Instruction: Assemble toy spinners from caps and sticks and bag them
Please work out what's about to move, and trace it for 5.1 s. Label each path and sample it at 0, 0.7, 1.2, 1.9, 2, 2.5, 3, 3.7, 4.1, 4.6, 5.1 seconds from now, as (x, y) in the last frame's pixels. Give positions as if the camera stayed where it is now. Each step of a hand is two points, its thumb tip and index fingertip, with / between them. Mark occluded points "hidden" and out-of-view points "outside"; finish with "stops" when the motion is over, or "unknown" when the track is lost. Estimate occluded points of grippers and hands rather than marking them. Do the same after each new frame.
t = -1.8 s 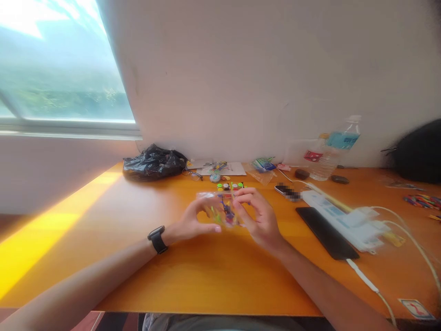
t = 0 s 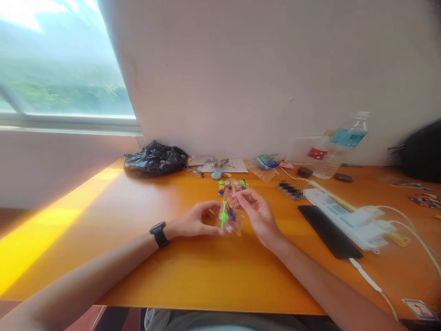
clear bag of colorful spinners: (230, 213) (236, 204) (232, 211) (224, 237) (224, 237) (222, 237) (223, 238) (220, 243) (221, 238) (221, 234) (221, 232)
left hand: (226, 235)/(230, 215) (224, 221)/(220, 224) (219, 218)/(223, 205) (220, 208)/(220, 202) (219, 207)/(218, 200) (217, 207)/(218, 206) (219, 207)/(217, 201) (221, 209)/(216, 217) (216, 208)/(217, 207) (216, 205)/(214, 205) (211, 202)/(212, 203)
right hand: (240, 195)/(237, 197) (253, 186)/(250, 188) (240, 193)/(237, 197) (229, 205)/(230, 208) (230, 205)/(230, 203) (235, 203)/(233, 206) (231, 205)/(233, 204) (228, 207)/(229, 213) (231, 204)/(229, 205) (233, 204)/(228, 202) (235, 204)/(228, 201)

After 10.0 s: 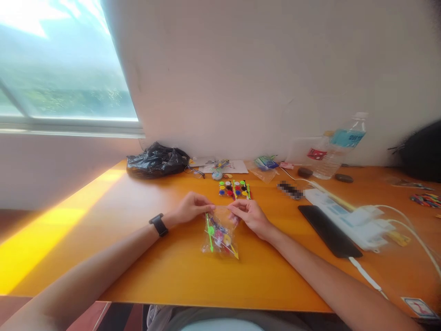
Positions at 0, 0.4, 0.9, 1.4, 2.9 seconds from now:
left hand: (216, 208)/(213, 213) (215, 207)/(214, 207) (215, 204)/(214, 209) (221, 211)/(221, 210) (217, 214)/(212, 220)
right hand: (229, 207)/(229, 212) (233, 206)/(228, 204) (235, 205)/(230, 207) (224, 211)/(224, 218) (225, 216)/(229, 220)

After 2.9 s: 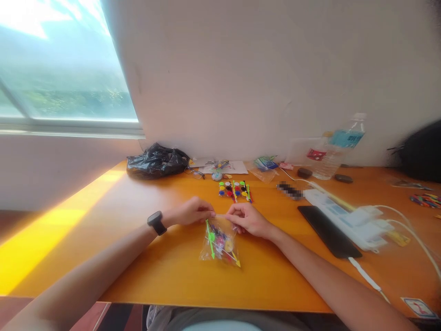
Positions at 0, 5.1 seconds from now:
clear bag of colorful spinners: (220, 242) (209, 157)
empty clear zip bag: (265, 173) (266, 155)
left hand: (217, 215)/(211, 221) (185, 222)/(198, 215)
right hand: (225, 216)/(228, 221) (277, 145)/(278, 143)

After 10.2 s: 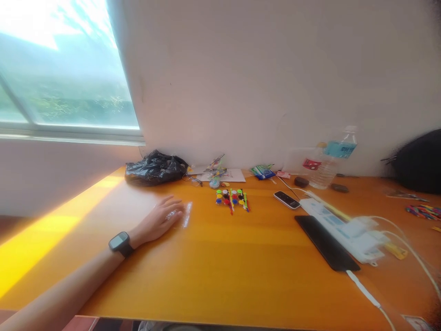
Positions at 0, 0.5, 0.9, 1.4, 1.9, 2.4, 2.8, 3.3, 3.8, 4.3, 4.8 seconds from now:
empty clear zip bag: (178, 214) (176, 215) (168, 214) stops
red cap: (226, 201) (226, 201) (226, 201) (226, 201) (226, 211) (222, 221) stops
red stick: (232, 206) (232, 206) (232, 206) (232, 206) (232, 210) (230, 223) (232, 211) (228, 220) stops
left hand: (181, 214)/(187, 209) (182, 218)/(186, 212) (193, 219)/(200, 209) (221, 216)/(228, 197) (225, 215)/(226, 215) (223, 228)/(224, 224) (228, 229)/(224, 224) (230, 228)/(228, 223) (227, 224)/(228, 222) stops

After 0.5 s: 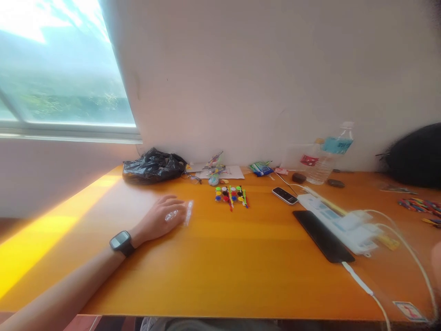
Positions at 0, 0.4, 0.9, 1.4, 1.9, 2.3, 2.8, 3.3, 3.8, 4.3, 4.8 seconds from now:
red cap: (225, 199) (225, 199) (225, 199) (226, 208) (222, 218) stops
red stick: (230, 202) (230, 202) (230, 202) (232, 207) (230, 220) (232, 208) (228, 217) stops
left hand: (182, 216)/(186, 210) (193, 217)/(200, 206) (221, 213)/(227, 194) (225, 213)/(225, 212) (223, 225)/(224, 221) (228, 226)/(224, 221) (231, 225)/(228, 220) (228, 222)/(228, 219) (224, 223)/(226, 221) (224, 222)/(228, 221) (223, 221)/(222, 222)

